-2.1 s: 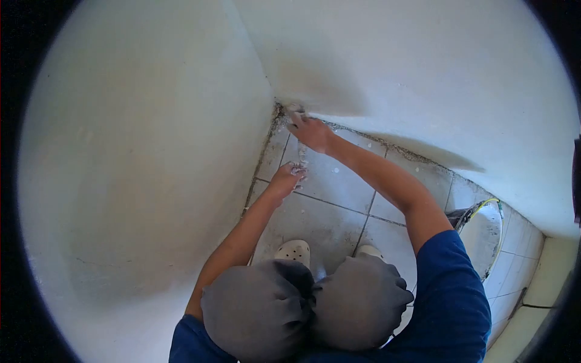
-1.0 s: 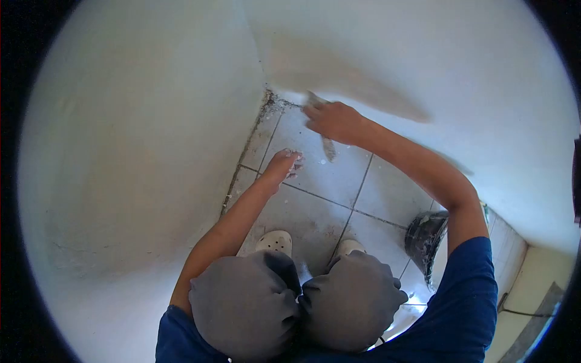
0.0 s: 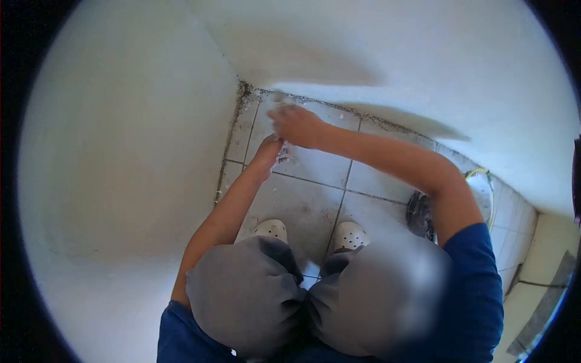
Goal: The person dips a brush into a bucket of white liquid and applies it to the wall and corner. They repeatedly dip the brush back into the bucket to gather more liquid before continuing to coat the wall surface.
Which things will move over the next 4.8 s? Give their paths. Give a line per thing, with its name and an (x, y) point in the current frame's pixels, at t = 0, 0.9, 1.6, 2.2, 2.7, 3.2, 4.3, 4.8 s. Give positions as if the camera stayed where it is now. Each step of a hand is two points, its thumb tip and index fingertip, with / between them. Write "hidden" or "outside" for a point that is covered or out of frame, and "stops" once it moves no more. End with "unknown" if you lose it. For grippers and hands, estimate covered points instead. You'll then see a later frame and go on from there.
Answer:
paint-covered flat brush: (281, 123) (318, 121) (365, 133) (486, 229) (472, 225) (480, 218) (467, 195) (474, 202)
left hand: (286, 137)/(289, 137) (253, 135)/(255, 132) (272, 127)/(275, 127) (381, 159)/(375, 159) (410, 183)/(405, 183) (374, 166)/(366, 167) (320, 133)/(311, 131) (361, 163)/(354, 159)
right hand: (287, 133)/(285, 129) (320, 127)/(321, 124) (372, 145)/(365, 137) (496, 234)/(491, 221) (469, 224)/(472, 214) (481, 219)/(484, 206) (465, 195)/(469, 182) (468, 198)/(474, 186)

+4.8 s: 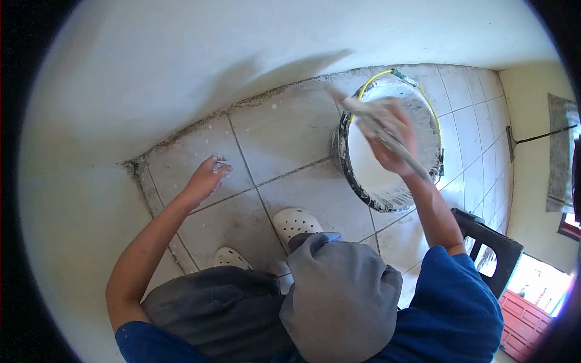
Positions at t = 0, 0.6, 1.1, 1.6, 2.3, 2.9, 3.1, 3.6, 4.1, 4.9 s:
paint-covered flat brush: (377, 129) (412, 120) (398, 126) (401, 128) (426, 127) (230, 140) (217, 141) (192, 153) (162, 141) (166, 158)
left hand: (228, 168)/(227, 165) (230, 164)/(231, 163) (255, 154)/(255, 151) (240, 151)/(241, 148) (208, 195)/(204, 190) (196, 182)/(194, 181) (198, 180)/(195, 179) (184, 192)/(182, 191) (189, 190)/(186, 185) (186, 196)/(183, 190)
right hand: (367, 128)/(360, 110) (409, 118)/(408, 103) (391, 128)/(388, 116) (401, 130)/(394, 114) (433, 129)/(429, 121) (225, 133)/(231, 127) (209, 136)/(219, 128) (188, 157)/(178, 144) (166, 138)/(145, 142) (172, 153)/(156, 157)

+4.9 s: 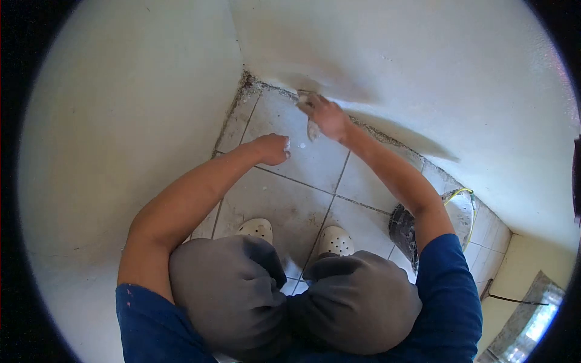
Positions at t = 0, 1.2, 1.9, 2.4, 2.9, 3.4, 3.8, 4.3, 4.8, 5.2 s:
paint-covered flat brush: (308, 113) (267, 100) (249, 83) (271, 42) (260, 37) (264, 82) outside (264, 84) (237, 137) (241, 131)
left hand: (287, 155)/(283, 147) (260, 148)/(260, 140) (257, 154)/(258, 145) (260, 156)/(259, 150) (264, 151)/(264, 145) (260, 152)/(256, 146) (271, 173)/(266, 169) (263, 173)/(260, 168) (266, 190)/(264, 182) (270, 199)/(269, 190)
right hand: (315, 115)/(300, 103) (274, 100)/(257, 91) (258, 85)/(239, 76) (251, 35)/(257, 13) (247, 36)/(246, 16) (253, 75)/(255, 65) outside (254, 84)/(261, 75) (232, 138)/(232, 127) (236, 131)/(236, 123)

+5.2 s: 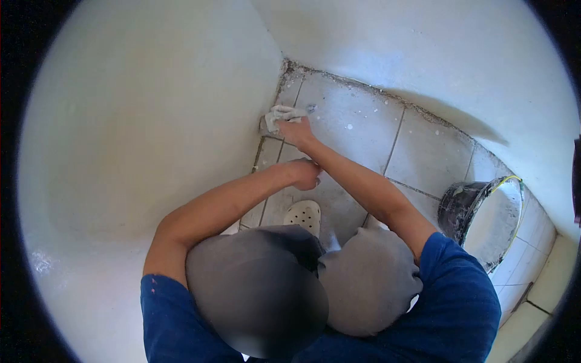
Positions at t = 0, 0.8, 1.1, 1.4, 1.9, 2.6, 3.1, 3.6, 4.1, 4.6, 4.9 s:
paint-covered flat brush: (286, 115) (301, 78) (295, 103) (300, 20) (327, 64) (316, 54) (430, 144) (522, 247) (494, 226) (502, 237) (506, 238)
left hand: (316, 180)/(316, 171) (316, 176)/(313, 170) (314, 178)/(315, 167) (317, 171)/(316, 165) (325, 168)/(324, 160) (319, 159)/(316, 154) (361, 149)/(360, 142) (400, 162)/(398, 159) (490, 211)/(495, 197) (476, 201)/(478, 187) (400, 155)/(391, 148)
right hand: (280, 115)/(280, 107) (286, 78)/(290, 72) (288, 97)/(284, 97) (291, 9)/(287, 9) (312, 67)/(322, 56) (304, 52)/(314, 44) (421, 138)/(423, 110) (523, 247)/(528, 230) (488, 226)/(492, 216) (506, 238)/(507, 228) (511, 244)/(510, 233)

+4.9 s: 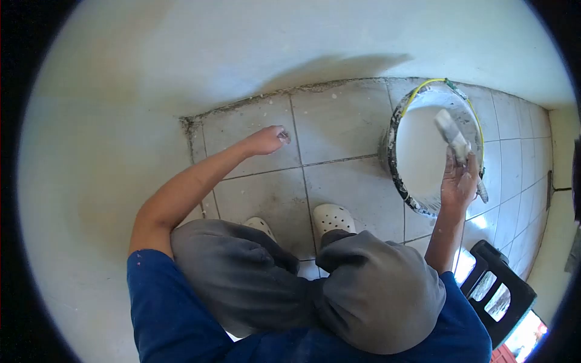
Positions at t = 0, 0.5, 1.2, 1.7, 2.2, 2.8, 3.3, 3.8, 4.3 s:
paint-covered flat brush: (459, 151) (354, 109) (274, 114) (278, 103) (293, 98) (303, 107) (274, 123) (259, 111) (311, 111)
left hand: (290, 141)/(284, 140) (263, 139)/(261, 135) (242, 141)/(240, 138) (246, 139)/(244, 136) (247, 141)/(245, 138) (248, 141)/(245, 138) (242, 149)/(241, 145) (229, 154)/(227, 152) (240, 145)/(238, 142)
right hand: (469, 153)/(463, 143) (359, 105)/(355, 94) (266, 110)/(278, 106) (266, 99)/(278, 96) (275, 93)/(289, 88) (294, 98)/(306, 94) (266, 116)/(272, 114) (250, 107)/(256, 106) (303, 99)/(314, 99)

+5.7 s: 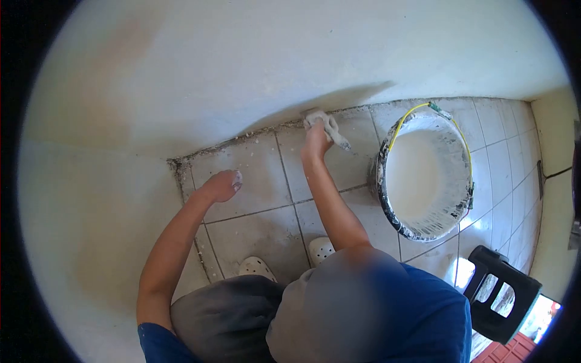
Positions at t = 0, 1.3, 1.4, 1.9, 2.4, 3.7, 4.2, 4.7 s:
paint-covered flat brush: (326, 128) (268, 140) (226, 124) (259, 153) (193, 118) (455, 166) (160, 155) (118, 179)
left hand: (240, 185)/(238, 182) (247, 200)/(245, 191) (244, 199)/(243, 191) (240, 200)/(240, 190) (250, 190)/(250, 185) (295, 171)/(294, 164) (242, 194)/(242, 188) (228, 187)/(227, 181)
right hand: (320, 118)/(325, 119) (253, 130)/(266, 123) (200, 103)/(224, 83) (246, 145)/(254, 142) (183, 114)/(189, 61) (461, 169)/(451, 153) (158, 170)/(140, 144) (114, 170)/(103, 169)

